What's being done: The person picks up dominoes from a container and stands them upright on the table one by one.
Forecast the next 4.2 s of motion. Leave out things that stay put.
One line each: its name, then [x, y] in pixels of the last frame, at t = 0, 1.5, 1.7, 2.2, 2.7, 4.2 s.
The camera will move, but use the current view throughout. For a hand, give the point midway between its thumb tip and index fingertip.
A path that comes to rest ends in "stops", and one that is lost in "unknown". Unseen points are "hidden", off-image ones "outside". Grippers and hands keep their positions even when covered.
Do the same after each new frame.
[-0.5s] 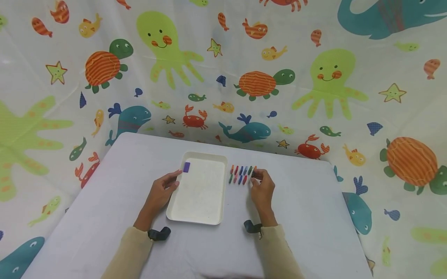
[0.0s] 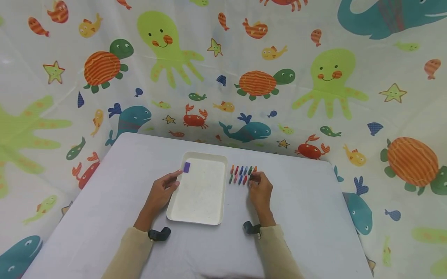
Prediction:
right hand: [248, 178] [243, 165] [236, 160] [218, 155] [203, 156] [183, 164]

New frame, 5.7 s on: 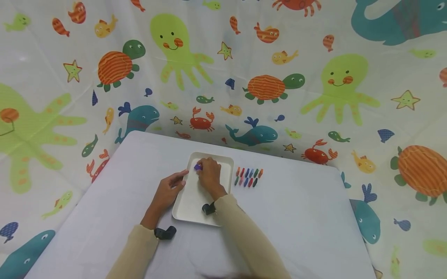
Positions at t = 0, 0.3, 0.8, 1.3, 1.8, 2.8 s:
purple domino: [198, 167] [200, 164] [207, 161] [215, 159] [234, 160] [261, 175]
right hand: [193, 167] [194, 164] [201, 161] [210, 158] [230, 159] [258, 176]

